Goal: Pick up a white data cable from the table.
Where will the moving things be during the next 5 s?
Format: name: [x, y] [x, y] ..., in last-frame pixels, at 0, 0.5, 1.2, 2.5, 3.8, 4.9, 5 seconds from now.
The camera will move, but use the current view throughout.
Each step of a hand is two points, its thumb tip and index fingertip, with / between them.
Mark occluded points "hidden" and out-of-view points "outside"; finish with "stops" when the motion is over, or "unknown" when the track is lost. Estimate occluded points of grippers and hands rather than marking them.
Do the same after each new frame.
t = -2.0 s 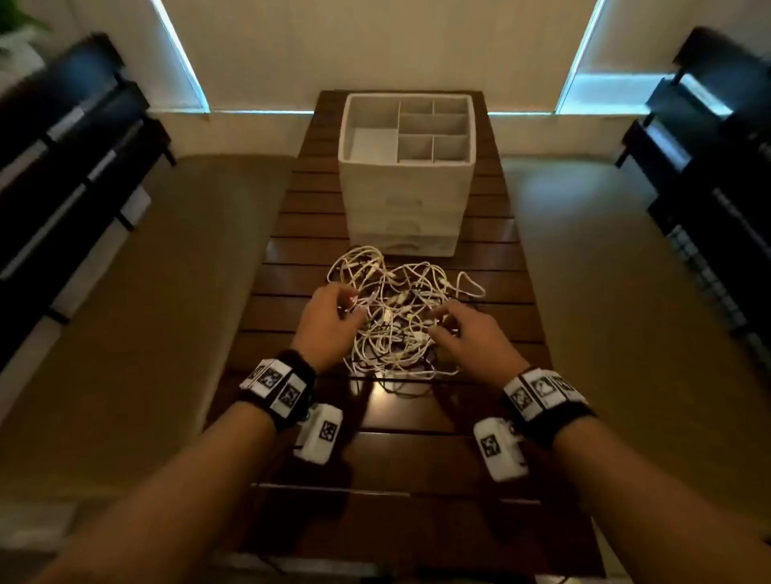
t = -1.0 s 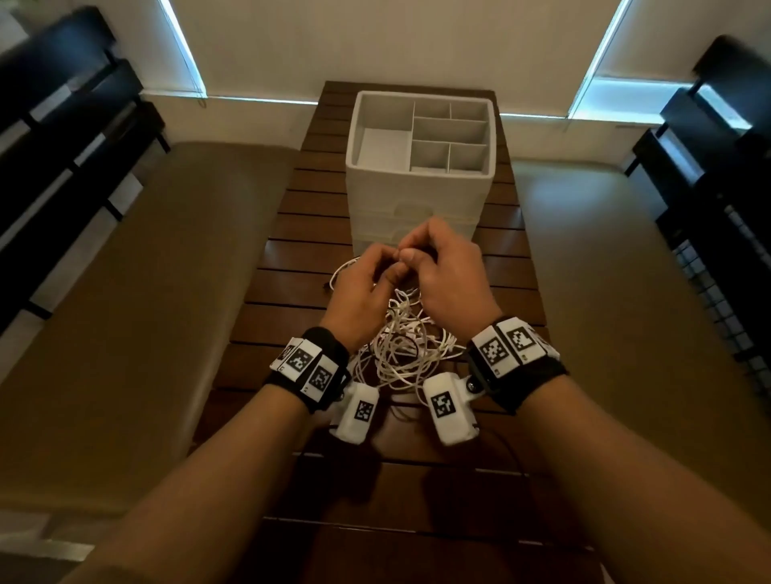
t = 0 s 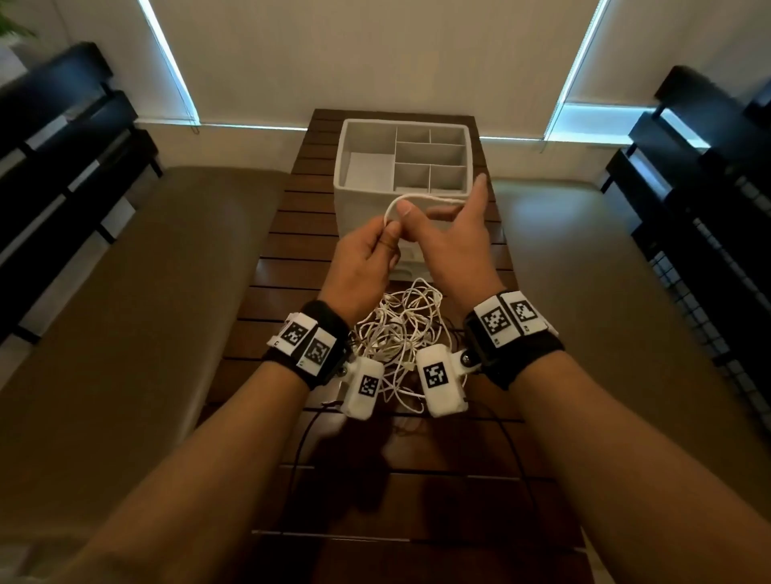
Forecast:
white data cable: [395, 205] [385, 201] [361, 230] [410, 394] [375, 317] [363, 384] [367, 386]
tangle of white cables: [400, 331] [400, 331] [400, 331] [400, 331] [400, 331] [400, 331] [387, 341]
left hand: [394, 222]/[410, 240] [383, 245]/[405, 247] [356, 233]/[369, 253] [397, 347]/[402, 361] [296, 251]/[328, 291] [324, 296]/[342, 328] [331, 304]/[347, 336]
right hand: [403, 204]/[480, 171] [379, 200]/[382, 210] [371, 249]/[390, 239] [415, 219]/[409, 215] [432, 304]/[429, 323] [415, 361]/[426, 364] [407, 320]/[419, 336]

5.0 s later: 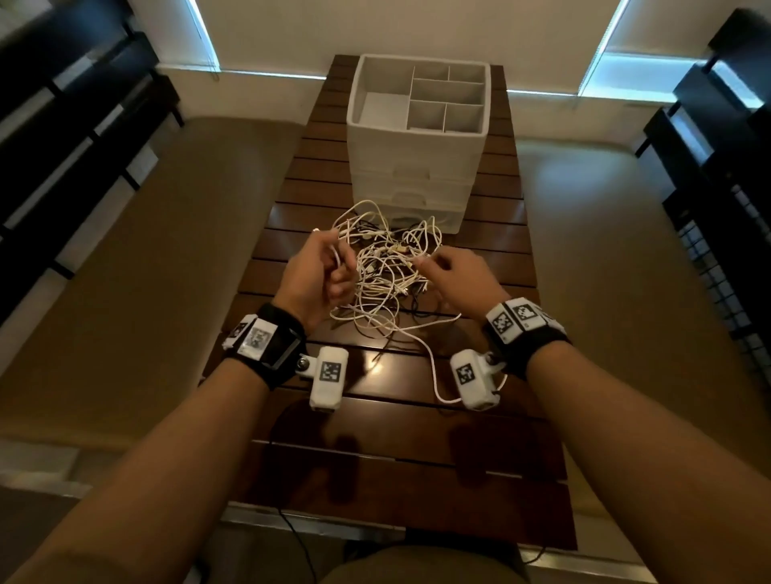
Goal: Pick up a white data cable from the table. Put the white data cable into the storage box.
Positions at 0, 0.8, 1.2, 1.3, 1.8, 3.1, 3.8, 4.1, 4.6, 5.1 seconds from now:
white data cable: [367, 313] [338, 222] [336, 181] [345, 205] [348, 265] [321, 190] [263, 249] [370, 247] [346, 222] [338, 273]
tangle of white cables: [385, 263] [373, 261] [377, 265] [382, 272] [384, 268] [396, 277] [397, 303] stops
left hand: [337, 234]/[350, 264] [338, 183]/[361, 201] [352, 166]/[368, 182] [363, 198]/[376, 217] [362, 245]/[388, 261] [321, 158]/[342, 201] [261, 218]/[275, 254] [392, 251]/[395, 273] [295, 234]/[285, 247] [323, 276]/[330, 293]
right hand: [411, 256]/[422, 274] [384, 266]/[386, 264] [410, 265]/[400, 266] [414, 227]/[395, 231] [405, 165]/[384, 201] [383, 263]/[403, 291] [436, 254]/[474, 270] [383, 245]/[388, 254] [441, 222]/[435, 243] [435, 233]/[433, 236]

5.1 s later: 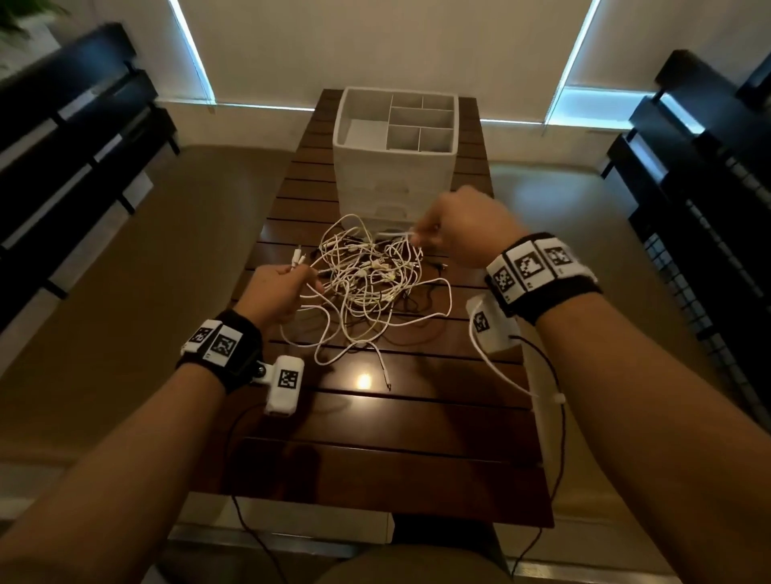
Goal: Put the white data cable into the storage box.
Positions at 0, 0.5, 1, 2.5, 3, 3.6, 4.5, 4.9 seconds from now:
white data cable: [325, 271] [327, 277] [349, 262] [343, 302] [363, 304] [323, 312] [332, 313] [305, 258]
tangle of white cables: [367, 271] [363, 272] [365, 273] [355, 257] stops
left hand: [312, 276]/[319, 291] [341, 271]/[337, 307] [361, 249]/[364, 286] [266, 222]/[269, 257] [304, 239]/[297, 271] [267, 257]/[274, 284] [300, 255]/[321, 286] [314, 238]/[340, 256]
right hand: [410, 232]/[409, 237] [409, 279]/[397, 251] [372, 285]/[367, 274] [424, 337]/[446, 326] [437, 341]/[446, 311] [434, 267]/[432, 274] [409, 175]/[402, 175] [390, 183]/[387, 183]

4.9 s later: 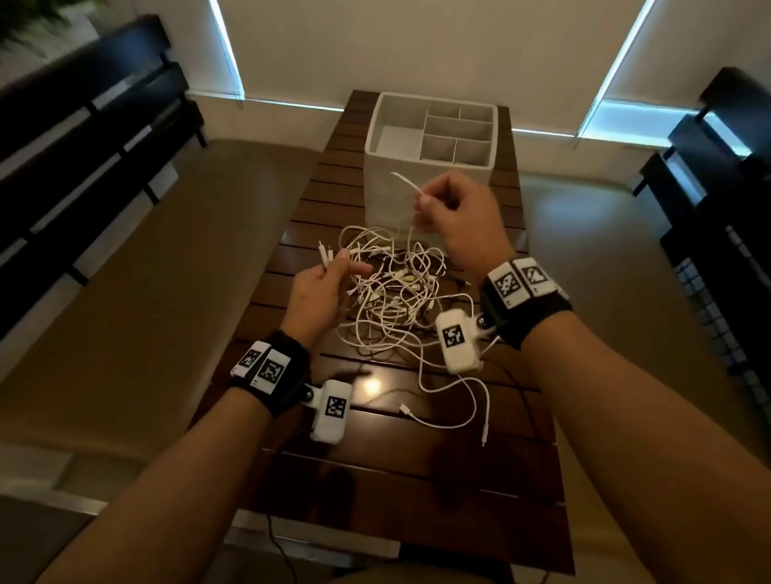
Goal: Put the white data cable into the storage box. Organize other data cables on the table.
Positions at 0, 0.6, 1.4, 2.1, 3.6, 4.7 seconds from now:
white data cable: [331, 271] [376, 259] [342, 247] [349, 237] [350, 247] [357, 220]
left hand: [343, 252]/[368, 271] [395, 258]/[404, 280] [353, 234]/[384, 251] [357, 227]/[375, 247] [358, 239]/[386, 260] [364, 177]/[373, 210]
right hand: [427, 200]/[423, 200] [402, 214]/[387, 258] [420, 188]/[408, 196] [401, 323]/[403, 330] [393, 251]/[395, 254] [362, 286]/[365, 278]

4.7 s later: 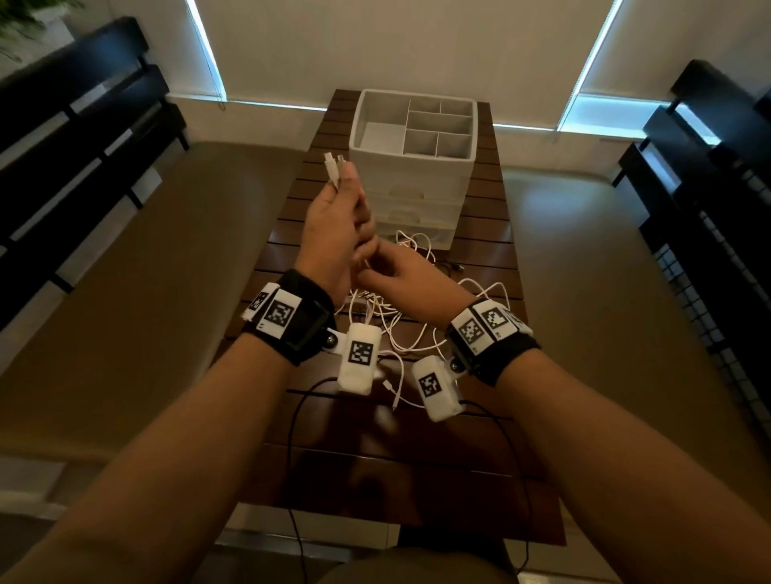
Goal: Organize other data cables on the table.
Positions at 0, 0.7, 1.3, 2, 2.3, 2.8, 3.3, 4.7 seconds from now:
white data cable: [343, 211] [353, 270] [389, 256] [416, 261] [429, 298] [403, 376] [344, 215] [402, 332]
black data cable: hidden hidden hidden [445, 280] [445, 280] [445, 280] [445, 280] [409, 159]
left hand: [349, 168]/[358, 199] [289, 167]/[285, 210] [411, 277]/[404, 279] [355, 272]/[360, 279] [381, 310]/[385, 315] [408, 322]/[394, 333] [358, 204]/[359, 245] [376, 240]/[396, 261]
right hand: [350, 275]/[353, 268] [406, 275]/[420, 284] [402, 261]/[408, 249] [469, 267]/[491, 275] [507, 295]/[516, 305] [427, 352]/[427, 284] [369, 303]/[388, 328] [445, 137]/[436, 151]

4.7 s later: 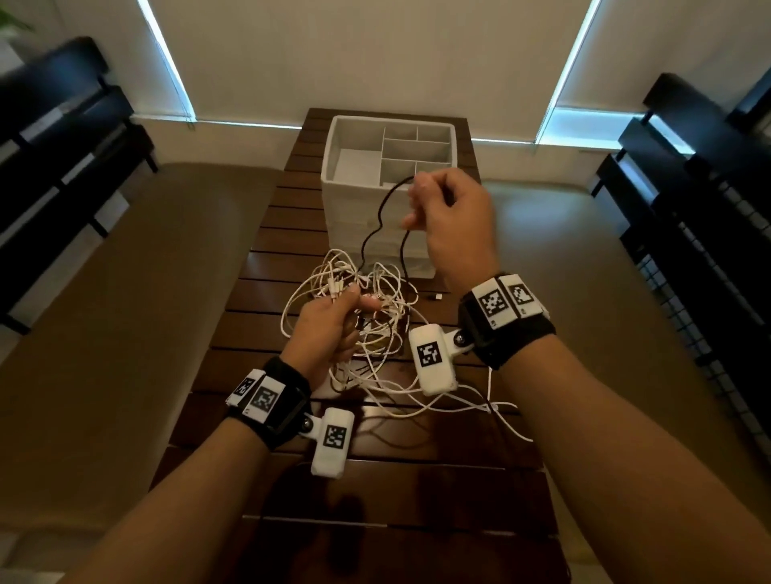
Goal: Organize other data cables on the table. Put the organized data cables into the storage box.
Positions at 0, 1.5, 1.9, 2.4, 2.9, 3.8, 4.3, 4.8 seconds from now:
white data cable: [385, 388] [376, 395] [371, 395] [380, 396] [358, 355] [310, 285] [315, 283] [309, 245]
tangle of white cables: [355, 301] [355, 301] [355, 322] [360, 341] stops
black data cable: [383, 207] [353, 249] [356, 208] [342, 230] [345, 293] [350, 266] [367, 280] [379, 388]
left hand: [353, 286]/[376, 307] [364, 289]/[368, 312] [335, 287]/[358, 297] [332, 281]/[355, 290] [313, 240]/[347, 255] [325, 273]/[350, 285] [331, 282]/[350, 288] [329, 238]/[355, 254]
right hand: [422, 179]/[413, 194] [349, 203]/[335, 232] [369, 173]/[353, 167] [374, 180]/[363, 201] [360, 310]/[365, 315] [361, 208]/[346, 220] [365, 222]/[363, 232] [358, 351]/[366, 356]

